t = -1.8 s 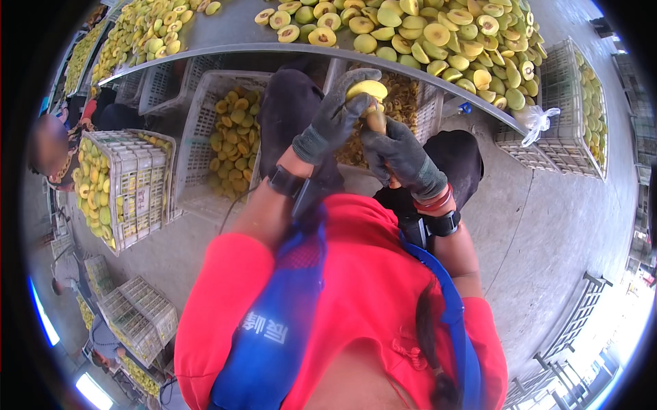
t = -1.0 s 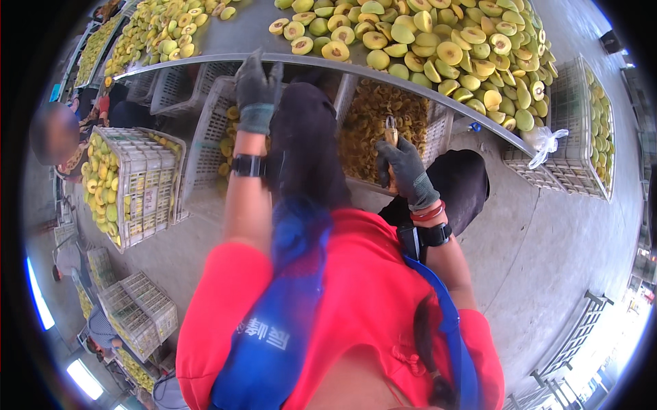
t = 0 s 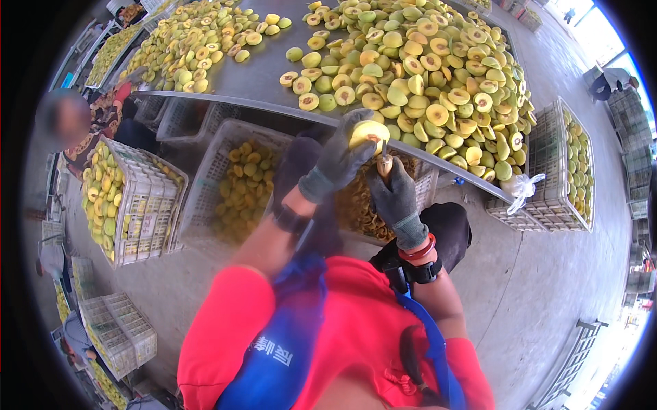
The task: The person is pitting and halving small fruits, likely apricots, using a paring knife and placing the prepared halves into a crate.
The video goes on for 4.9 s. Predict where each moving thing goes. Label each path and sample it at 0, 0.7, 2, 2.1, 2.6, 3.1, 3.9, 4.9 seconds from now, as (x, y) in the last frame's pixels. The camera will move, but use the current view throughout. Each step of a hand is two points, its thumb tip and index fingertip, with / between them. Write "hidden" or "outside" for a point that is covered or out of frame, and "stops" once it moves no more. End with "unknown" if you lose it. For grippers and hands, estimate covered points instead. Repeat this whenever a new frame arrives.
wooden-handled pitting knife: (384, 163) (373, 171) (365, 182) (362, 181) (363, 183) (347, 183) (372, 183) (396, 162)
yellow fruit half: (370, 135) (362, 146) (360, 161) (358, 162) (366, 163) (343, 162) (238, 146) hidden
yellow-green fruit half: (345, 95) (345, 95) (345, 95) (345, 95) (345, 95) (345, 95) (345, 95) (344, 112)
left hand: (372, 139)/(369, 120) (364, 155)/(363, 134) (361, 165)/(368, 145) (358, 165)/(367, 148) (359, 158)/(371, 145) (337, 161)/(346, 147) (245, 131)/(231, 124) (355, 124)/(348, 99)
right hand: (369, 173)/(375, 172) (364, 181)/(362, 176) (351, 202)/(352, 197) (350, 204)/(352, 199) (357, 195)/(355, 197) (340, 197)/(337, 192) (361, 189)/(362, 194) (381, 168)/(386, 160)

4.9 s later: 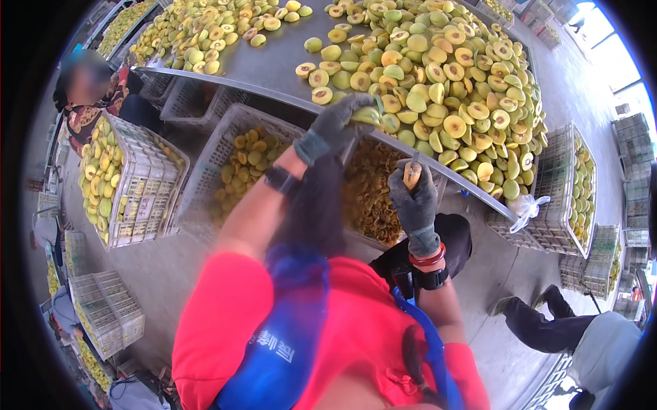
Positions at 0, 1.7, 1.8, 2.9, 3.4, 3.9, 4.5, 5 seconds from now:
wooden-handled pitting knife: (412, 173) (391, 196) (392, 195) (386, 173) (380, 177) (382, 177) (374, 184) (369, 199)
yellow-green fruit half: (365, 116) (366, 147) (366, 147) (379, 145) (376, 147) (379, 152) (378, 162) (383, 178)
left hand: (376, 129)/(370, 102) (373, 151)/(368, 133) (373, 150)/(367, 132) (369, 145)/(380, 125) (371, 157)/(380, 129) (374, 165)/(382, 138) (378, 148)/(388, 149) (388, 174)/(389, 170)
right hand: (396, 177)/(402, 170) (386, 199)/(393, 193) (384, 201)/(392, 195) (373, 176)/(378, 170) (366, 183)/(362, 180) (372, 184)/(369, 181) (361, 198)/(359, 197) (357, 214)/(356, 212)

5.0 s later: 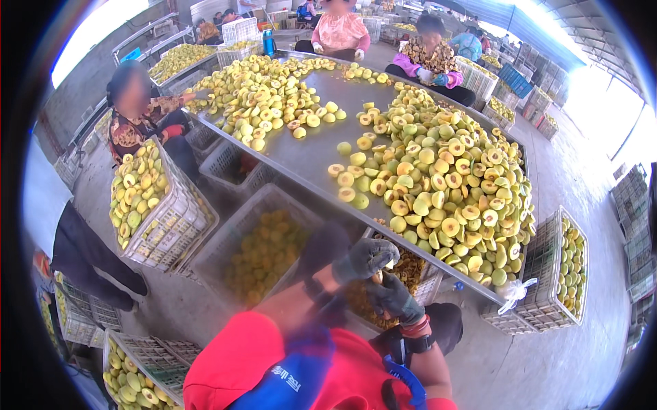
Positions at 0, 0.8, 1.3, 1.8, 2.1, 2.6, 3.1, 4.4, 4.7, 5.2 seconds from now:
wooden-handled pitting knife: (377, 277) (376, 285) (395, 291) (403, 272) (428, 247) (423, 251) (423, 246) (417, 253) (414, 260) (393, 264)
green fruit half: (344, 148) (344, 148) (344, 148) (344, 148) (351, 147) (361, 146) (354, 167) (343, 160) stops
yellow fruit half: hidden hidden hidden hidden hidden hidden hidden (390, 219) (391, 248) (388, 244)
left hand: (394, 258)/(394, 257) (294, 206)/(287, 201) (342, 181)/(338, 166) (356, 155)/(352, 142) (368, 145)/(366, 129) (361, 156)/(366, 140) (358, 174)/(359, 165) (394, 212)/(389, 208) (393, 250)/(393, 236) (384, 240)/(392, 231)
right hand: (366, 287)/(365, 286) (375, 296)/(382, 290) (392, 300)/(391, 287) (403, 281)/(402, 264) (427, 250)/(430, 235) (426, 256)/(427, 243) (426, 248)/(429, 241) (408, 256)/(408, 254) (404, 259)/(404, 255) (384, 269)/(393, 262)

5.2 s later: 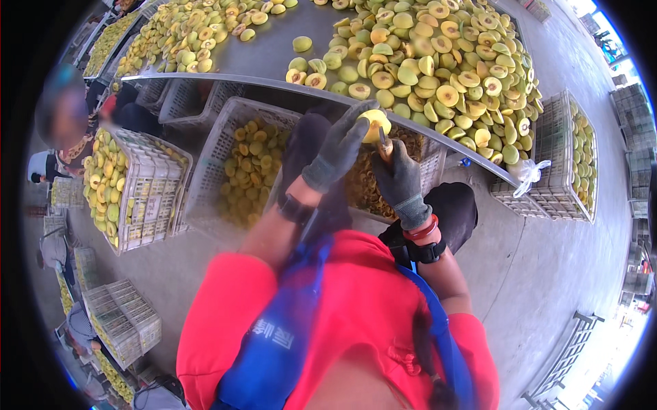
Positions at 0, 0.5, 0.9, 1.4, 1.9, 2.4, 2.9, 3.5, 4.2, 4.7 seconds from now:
wooden-handled pitting knife: (386, 149) (375, 158) (363, 174) (370, 176) (380, 176) (395, 160) (392, 160) (381, 170) (390, 173) (388, 176)
yellow fruit half: (374, 125) (375, 136) (352, 126) (303, 118) hidden hidden hidden hidden hidden hidden
yellow fruit half: (359, 90) (359, 90) (359, 90) (359, 90) (361, 91) (375, 100) (386, 141) (387, 151) hidden hidden
left hand: (367, 121)/(375, 108) (369, 135)/(377, 123) (341, 119)/(353, 111) (301, 118)/(297, 105) (364, 88)/(354, 77) (380, 103)/(373, 87) (382, 127)/(395, 123) (384, 131)/(396, 141) (277, 90)/(270, 85) (331, 83)/(321, 72)
right hand: (375, 157)/(385, 146) (365, 165)/(365, 159) (353, 186)/(353, 178) (370, 182)/(377, 176) (375, 183)/(384, 178) (382, 168)/(390, 165) (380, 165)/(387, 160) (371, 182)/(370, 178) (378, 181)/(380, 185) (382, 181)/(382, 186)

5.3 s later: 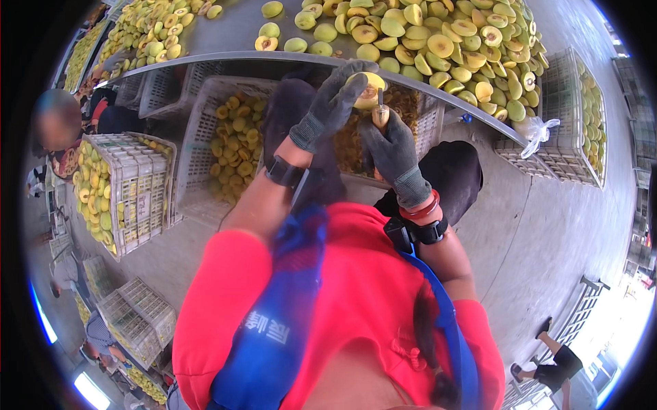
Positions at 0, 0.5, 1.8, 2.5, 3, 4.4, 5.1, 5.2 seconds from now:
wooden-handled pitting knife: (381, 115) (380, 121) (377, 127) (375, 131) (373, 110) (363, 120) stops
yellow fruit half: (368, 89) (376, 95) (220, 91) hidden hidden hidden hidden hidden
yellow-green fruit half: (296, 45) (296, 45) (296, 45) (303, 26) (351, 82) (360, 96) (353, 94) (353, 94)
left hand: (365, 78)/(373, 72) (371, 90)/(377, 80) (230, 84)/(223, 80) (312, 34)/(306, 32) (352, 82)/(356, 55) (357, 80)/(366, 83) (348, 85)/(359, 81) (349, 86)/(358, 80)
right hand: (365, 124)/(367, 122) (367, 135)/(366, 127) (365, 136)/(368, 140) (369, 133)/(369, 138) (358, 124)/(368, 114) (350, 133)/(351, 121) (344, 130)/(340, 120) (348, 123)/(345, 112)

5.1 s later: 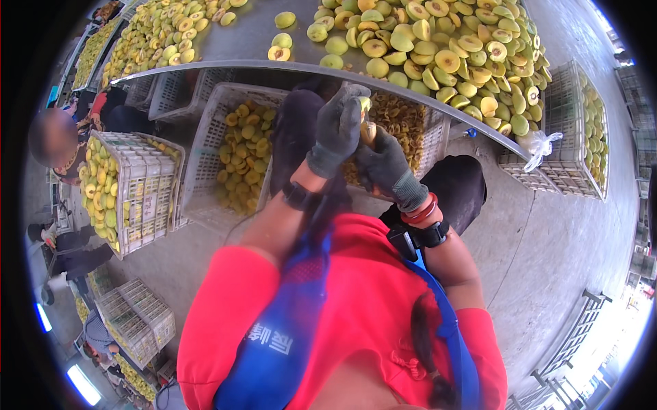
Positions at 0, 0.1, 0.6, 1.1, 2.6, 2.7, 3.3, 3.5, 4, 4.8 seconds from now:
wooden-handled pitting knife: (369, 132) (367, 133) (366, 129) (373, 130) (362, 144) (362, 145) (359, 148) (359, 152) (364, 155) (389, 142)
yellow-green fruit half: (363, 107) (363, 107) (354, 113) (360, 113) (359, 122) (359, 124) (359, 124) (360, 128) (366, 132) hidden
left hand: (357, 98)/(368, 95) (358, 100)/(367, 94) (339, 97)/(362, 94) (345, 100)/(366, 91) (341, 94)/(371, 109) (339, 94)/(370, 110) (347, 98)/(371, 117) (351, 102)/(375, 119) (367, 101)/(382, 125) (289, 55)/(276, 56)
right hand: (353, 142)/(349, 132) (357, 136)/(354, 125) (356, 142)/(362, 133) (359, 138)/(366, 128) (353, 159)/(352, 154) (353, 161)/(352, 156) (353, 156)/(356, 154) (351, 162)/(352, 167) (356, 173)/(361, 173) (379, 150)/(380, 155)

